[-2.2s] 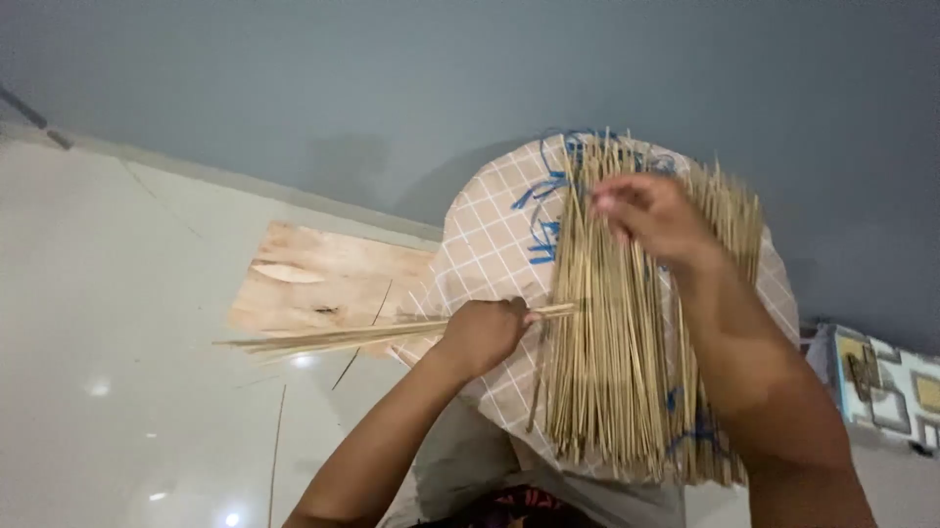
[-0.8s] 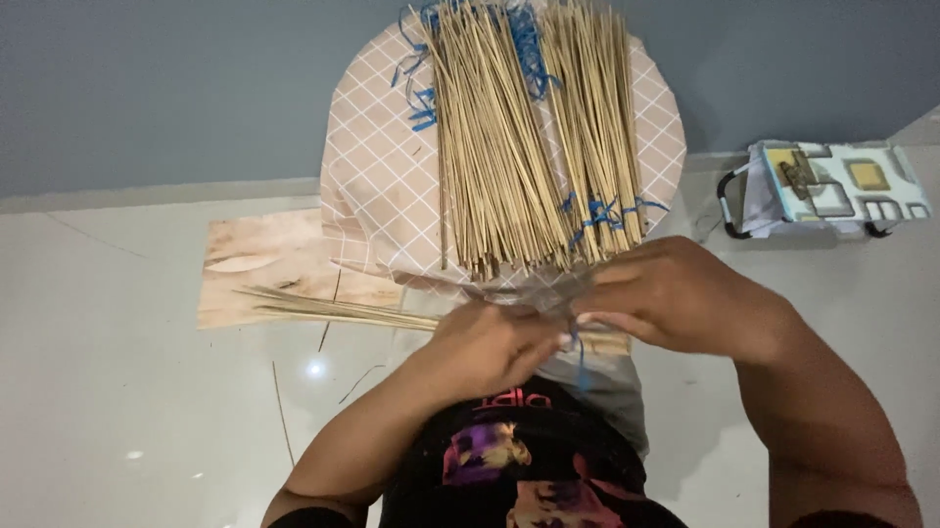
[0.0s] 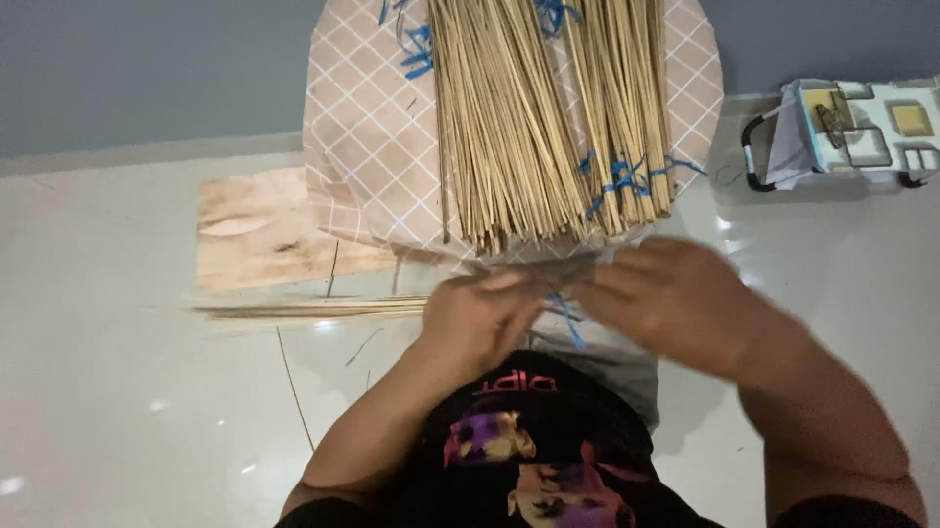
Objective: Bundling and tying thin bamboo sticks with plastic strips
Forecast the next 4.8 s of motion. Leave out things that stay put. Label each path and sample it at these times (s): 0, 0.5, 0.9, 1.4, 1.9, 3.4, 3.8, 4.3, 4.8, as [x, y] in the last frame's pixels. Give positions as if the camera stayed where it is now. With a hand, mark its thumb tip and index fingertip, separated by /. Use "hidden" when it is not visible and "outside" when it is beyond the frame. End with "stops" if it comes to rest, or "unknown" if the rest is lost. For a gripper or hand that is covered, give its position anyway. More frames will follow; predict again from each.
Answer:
small bundle of bamboo sticks: [397, 308] [389, 304] [340, 210] [425, 182] [554, 150] [521, 152] [517, 153] [519, 168] [517, 167]
blue plastic strip: [564, 314] [523, 280] [568, 315] [605, 286] [624, 255] [559, 245] [552, 266] [555, 275] [561, 272]
left hand: [539, 298]/[550, 289] [509, 280]/[514, 271] [572, 296]/[574, 284] [599, 283]/[599, 276] [582, 266]/[596, 242] [546, 263]/[546, 257] [543, 270]/[541, 255] [544, 289]/[547, 274] [545, 271]/[553, 260]
right hand: [595, 290]/[582, 286] [527, 298]/[527, 293] [549, 317]/[554, 322] [580, 296]/[577, 308] [606, 258]/[594, 252] [555, 249]/[557, 242] [541, 254]/[541, 247] [558, 269]/[546, 266] [563, 263]/[551, 258]

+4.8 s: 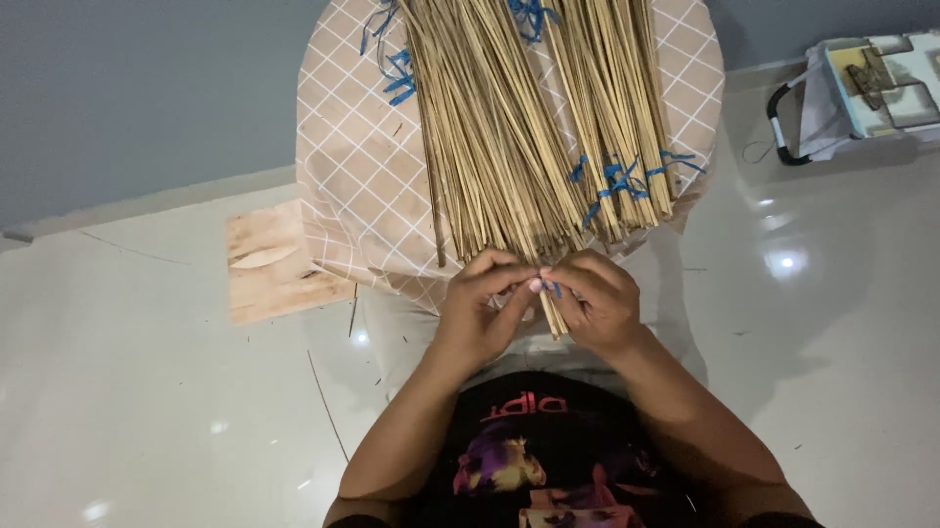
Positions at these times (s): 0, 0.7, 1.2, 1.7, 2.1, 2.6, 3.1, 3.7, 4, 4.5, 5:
small bundle of bamboo sticks: [495, 183] [492, 171] [456, 165] outside [663, 64] [665, 76] stops
blue plastic strip: [551, 286] [563, 261] [552, 323] [741, 157] [687, 168] stops
loose bunch of bamboo sticks: hidden hidden hidden hidden hidden [418, 122] [352, 151] [576, 142] [605, 144] [581, 128] [591, 91]
left hand: [538, 285]/[545, 273] [492, 275]/[517, 269] [542, 276]/[551, 262] [472, 263]/[498, 244] [436, 221]/[436, 216] [428, 207]/[423, 199] [372, 228]/[369, 211] [491, 191]/[487, 183] [465, 158]/[450, 165] [415, 158]/[430, 155] [417, 202]/[431, 209]
right hand: [558, 273]/[545, 269] [602, 255]/[595, 256] [595, 332]/[565, 297] [753, 168]/[737, 146] [696, 180]/[692, 156] [761, 186]/[728, 187] [811, 219]/[780, 215] [575, 307]/[555, 269] [598, 300]/[574, 273] [594, 298]/[570, 272] [595, 190]/[568, 178]

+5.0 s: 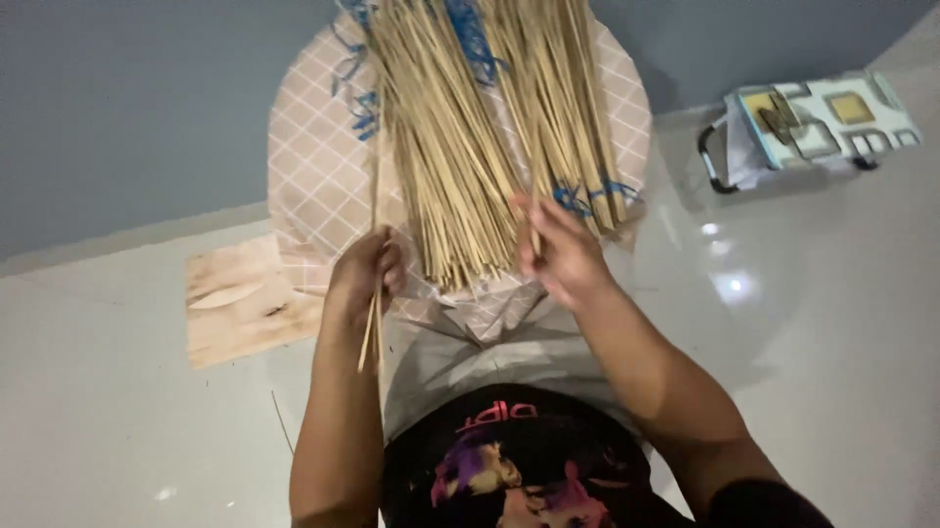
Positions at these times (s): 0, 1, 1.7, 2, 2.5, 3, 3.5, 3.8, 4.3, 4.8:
loose bunch of bamboo sticks: [526, 125] [510, 104] [410, 142] [400, 121] [410, 148] [507, 146] [541, 136] [520, 149] [462, 128] [476, 127]
left hand: [378, 228]/[392, 234] [396, 226]/[411, 237] [439, 212]/[458, 197] [438, 222]/[455, 208] [424, 219]/[442, 195] [421, 226]/[452, 210] [421, 223]/[439, 189] [425, 229]/[443, 200] [435, 226]/[445, 193] [443, 229]/[456, 193]
right hand: [537, 207]/[514, 200] [488, 205]/[486, 168] [473, 266]/[472, 267] [508, 261]/[506, 253] [473, 287]/[467, 279] [492, 285]/[481, 270] [486, 278]/[484, 268] [497, 265]/[489, 265] [471, 294]/[463, 290] [476, 282]/[467, 286]

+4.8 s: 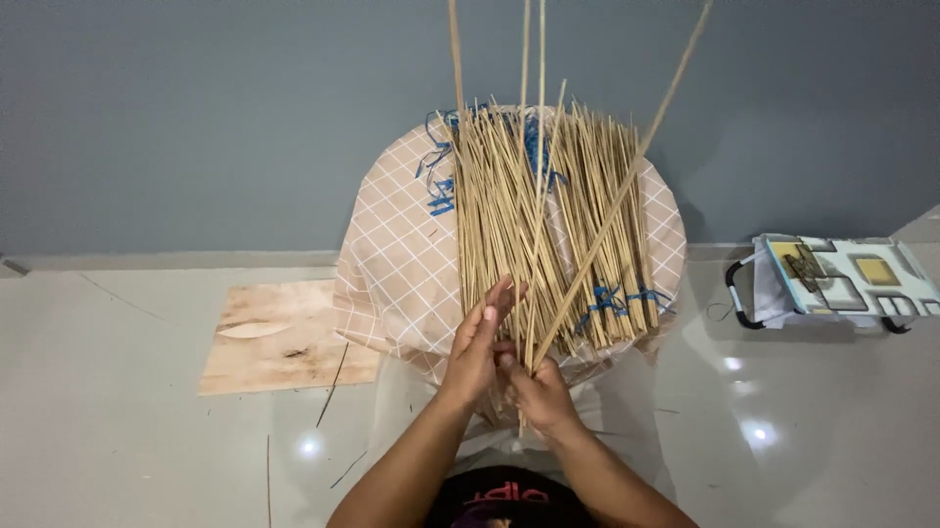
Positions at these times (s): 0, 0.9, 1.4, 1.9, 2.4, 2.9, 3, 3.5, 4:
loose bunch of bamboo sticks: [535, 227] [537, 233] [328, 199] [346, 186] [361, 187] [406, 197] [392, 198] [356, 167] [389, 194]
left hand: [494, 307]/[507, 278] [548, 356]/[530, 321] [383, 237]/[386, 247] [404, 230]/[416, 256] [397, 236]/[406, 257] [451, 270]/[447, 289] [428, 259]/[449, 293] [422, 237]/[417, 272] [468, 276]/[454, 284]
right hand: [507, 360]/[498, 363] [522, 362]/[498, 370] [480, 401]/[465, 389] [490, 379]/[490, 372] [511, 375]/[502, 339] [481, 361]/[476, 333] [481, 341]/[474, 328] [508, 295]/[510, 298] [466, 310]/[459, 304]

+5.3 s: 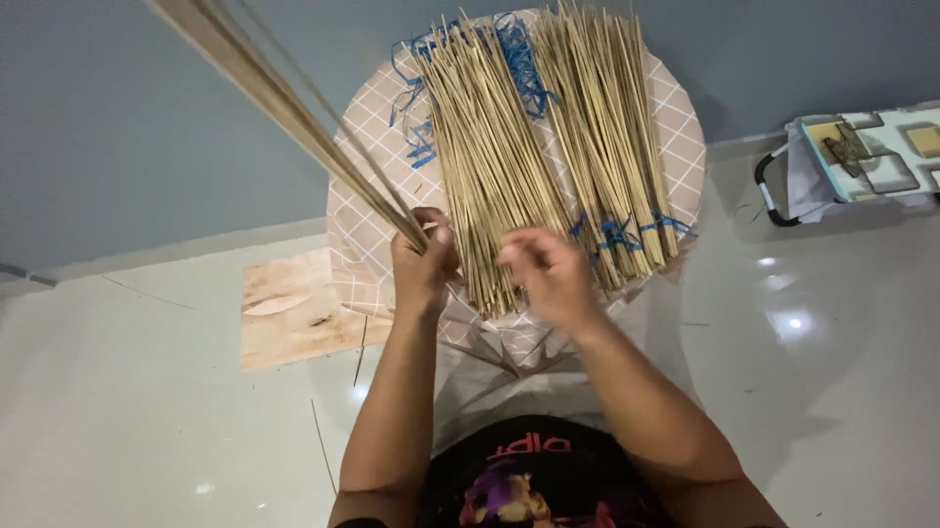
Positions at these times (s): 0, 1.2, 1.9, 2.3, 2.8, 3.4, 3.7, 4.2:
loose bunch of bamboo sticks: [308, 132] [312, 147] [297, 126] [253, 148] [254, 240] [241, 248] [247, 248] [233, 215]
left hand: [448, 224]/[442, 225] [429, 214]/[430, 225] [410, 208]/[419, 238] [405, 212]/[418, 246] [439, 252]/[468, 272] [401, 283]/[413, 306] [382, 263]/[395, 310] [398, 264]/[402, 303]
right hand: [506, 247]/[502, 241] [534, 237]/[528, 234] [528, 238]/[529, 252] [528, 243]/[530, 256] [480, 309]/[488, 300] [492, 330]/[464, 314] [522, 255]/[510, 242] [522, 242]/[534, 247]

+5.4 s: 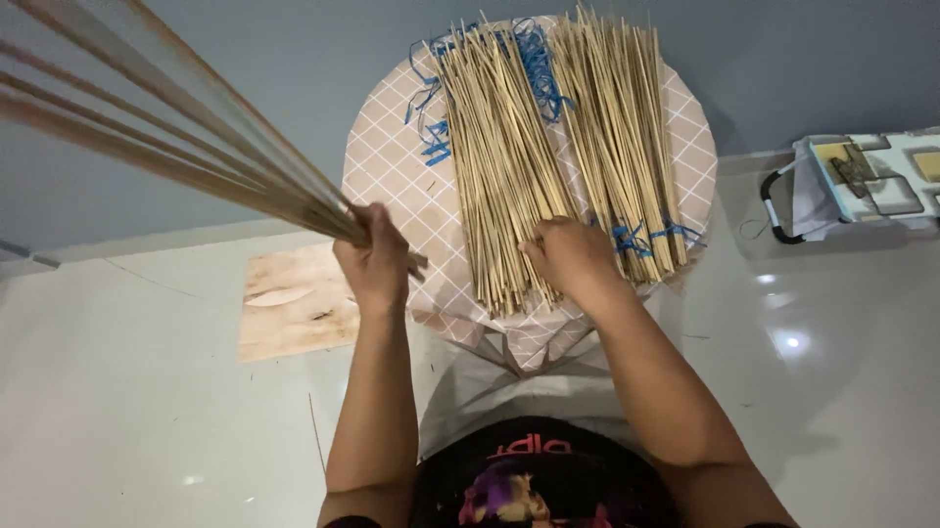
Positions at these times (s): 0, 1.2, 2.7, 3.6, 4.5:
loose bunch of bamboo sticks: [213, 164] [217, 149] [259, 264] [242, 295] [244, 418]
left hand: [378, 205]/[390, 233] [403, 205]/[412, 241] [414, 258]/[432, 273] [362, 292]/[401, 320] [403, 411]/[392, 406]
right hand: [528, 249]/[541, 246] [556, 215]/[552, 213] [483, 316]/[484, 303] [479, 337]/[488, 336] [497, 321]/[462, 329]

